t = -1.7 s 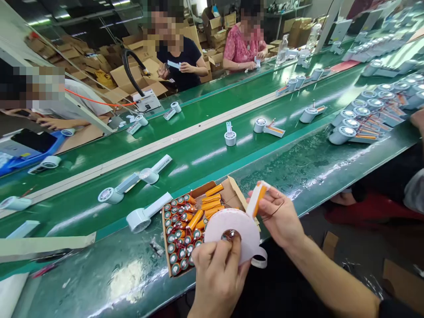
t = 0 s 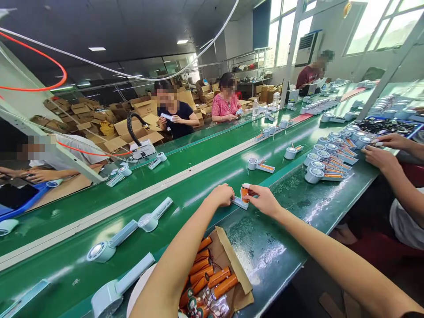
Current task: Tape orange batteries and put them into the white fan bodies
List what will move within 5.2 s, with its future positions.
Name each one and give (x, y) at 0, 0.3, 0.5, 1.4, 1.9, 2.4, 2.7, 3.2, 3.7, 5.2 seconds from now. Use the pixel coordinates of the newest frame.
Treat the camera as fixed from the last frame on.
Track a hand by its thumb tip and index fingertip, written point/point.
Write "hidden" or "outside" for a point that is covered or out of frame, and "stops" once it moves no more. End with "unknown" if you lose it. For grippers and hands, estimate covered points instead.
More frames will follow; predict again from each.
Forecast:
white tape roll: (140, 290) (140, 290) (140, 290) (140, 290) (155, 300) outside outside outside outside outside
orange battery: (245, 193) (243, 196) (239, 201) (255, 185) (263, 177) stops
orange battery: hidden hidden hidden hidden hidden hidden hidden hidden (204, 294) (239, 268)
white fan body: hidden (240, 204) (234, 199) (236, 197) (257, 173) stops
right hand: (245, 197)/(241, 187) (244, 199)/(239, 193) (242, 204)/(237, 201) (245, 202)/(244, 200) (207, 261)/(209, 253) outside (203, 310)/(199, 311) (214, 303)/(205, 292) (199, 303)/(204, 292) (237, 271)/(240, 237)

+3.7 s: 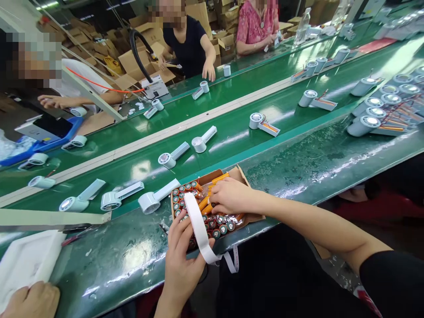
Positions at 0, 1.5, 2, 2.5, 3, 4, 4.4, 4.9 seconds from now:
white tape roll: (197, 226) (226, 222) (184, 208) stops
orange battery: (217, 206) (265, 188) (267, 209) (273, 224) (298, 217) (297, 196) (294, 132) (261, 133)
white fan body: (203, 140) (203, 140) (203, 140) (203, 140) (203, 140) (242, 140) (248, 140) (253, 139)
left hand: (206, 237)/(202, 223) (248, 233)/(240, 222) (220, 228)/(214, 213) (265, 233)/(270, 230) (272, 202)/(276, 193) (242, 144)/(239, 142) (249, 143)/(246, 141) (252, 133)/(248, 132)
right hand: (213, 211)/(217, 205) (256, 190)/(259, 167) (264, 223)/(259, 202) (265, 239)/(255, 222) (285, 229)/(282, 228) (292, 216)/(281, 205) (285, 144)/(284, 132) (260, 139)/(256, 139)

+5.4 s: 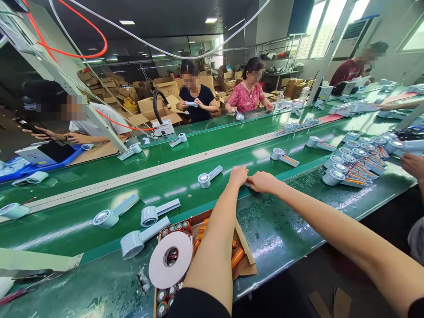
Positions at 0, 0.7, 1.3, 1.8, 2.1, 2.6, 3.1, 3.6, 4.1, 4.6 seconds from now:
white tape roll: (171, 259) (171, 259) (171, 259) (171, 259) (179, 266) (170, 280) (138, 298) (179, 283) (200, 268) (224, 258)
orange battery: hidden hidden (271, 185) (267, 183) (275, 174) (289, 160) stops
orange battery: hidden hidden hidden hidden hidden hidden hidden (228, 224) (229, 252) (253, 219)
white fan body: (248, 182) (259, 185) (266, 187) (266, 188) (265, 171) (280, 160) stops
left hand: (250, 174)/(246, 171) (254, 173)/(250, 170) (260, 171)/(257, 169) (261, 172)/(259, 169) (210, 239)/(213, 223) (167, 294)/(172, 281) (160, 316)/(150, 290) (171, 310)/(185, 291) (185, 296)/(205, 274) (238, 282)/(230, 261)
right hand: (249, 185)/(250, 184) (254, 181)/(254, 182) (261, 179)/(263, 182) (258, 184)/(261, 184) (264, 175)/(264, 173) outside/(213, 313) (212, 269)/(205, 268) (222, 240)/(218, 226) (229, 260)/(238, 265) (254, 222)/(258, 209)

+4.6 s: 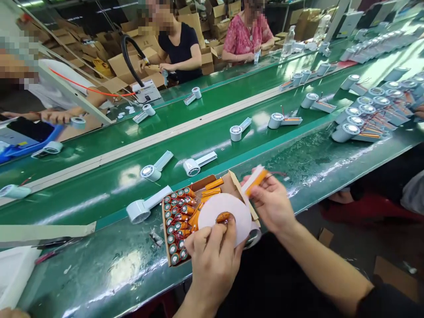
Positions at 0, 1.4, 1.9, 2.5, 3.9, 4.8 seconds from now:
white tape roll: (225, 220) (170, 198) stops
orange battery: (255, 181) (353, 135) (351, 120) (329, 78) hidden (314, 118)
white fan body: (239, 130) (239, 130) (251, 122) (266, 146) (266, 118) (306, 113)
white fan body: (197, 164) (197, 164) (197, 164) (197, 164) (197, 164) (269, 165)
white fan body: (156, 168) (156, 168) (156, 168) (156, 168) (187, 155) (256, 180)
left hand: (240, 237)/(232, 222) (207, 163)/(205, 151) (257, 127)/(254, 124) (266, 145)/(261, 142) (203, 146)/(199, 138) (242, 180)/(250, 178)
right hand: (256, 184)/(260, 171) (324, 162)/(338, 155) (315, 157)/(324, 153) (276, 138)/(276, 129) (269, 131)/(268, 129) (277, 164)/(275, 163)

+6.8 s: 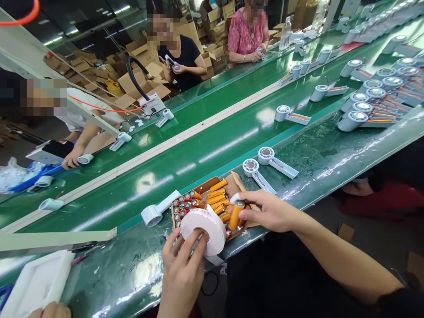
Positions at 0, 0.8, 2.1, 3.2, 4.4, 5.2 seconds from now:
white tape roll: (203, 231) (226, 229) (185, 224) (190, 227) (153, 265) (198, 242)
orange battery: (236, 215) (254, 199) (294, 165) hidden (267, 125) (267, 125)
white fan body: (256, 173) (256, 173) (220, 156) (223, 146) (257, 126) (257, 126)
left hand: (197, 250)/(208, 237) (238, 252)/(242, 236) (216, 158)/(220, 161) (192, 222)/(193, 208) (165, 274)/(156, 268) (203, 258)/(198, 244)
right hand: (236, 219)/(235, 218) (254, 199)/(252, 181) (290, 170)/(295, 155) (232, 149)/(232, 146) (218, 261)/(225, 249) (230, 217)/(231, 213)

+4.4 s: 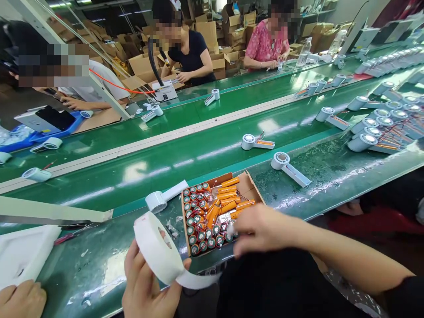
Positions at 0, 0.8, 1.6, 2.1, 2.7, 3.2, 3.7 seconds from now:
white tape roll: (158, 248) (209, 231) (235, 215) (283, 229) (194, 199) hidden hidden
orange battery: hidden (240, 208) (267, 207) (313, 197) (367, 185) (354, 186) (278, 148)
white fan body: (288, 167) (288, 167) (288, 167) (288, 167) (288, 167) (276, 153) (243, 143)
left hand: (177, 258)/(171, 249) (217, 247)/(216, 230) (230, 234)/(245, 224) (299, 257)/(281, 222) (278, 184)/(278, 174) (260, 152)/(264, 155) (234, 148)/(235, 147)
right hand: (234, 251)/(238, 241) (241, 212)/(242, 208) (265, 227)/(265, 223) unknown

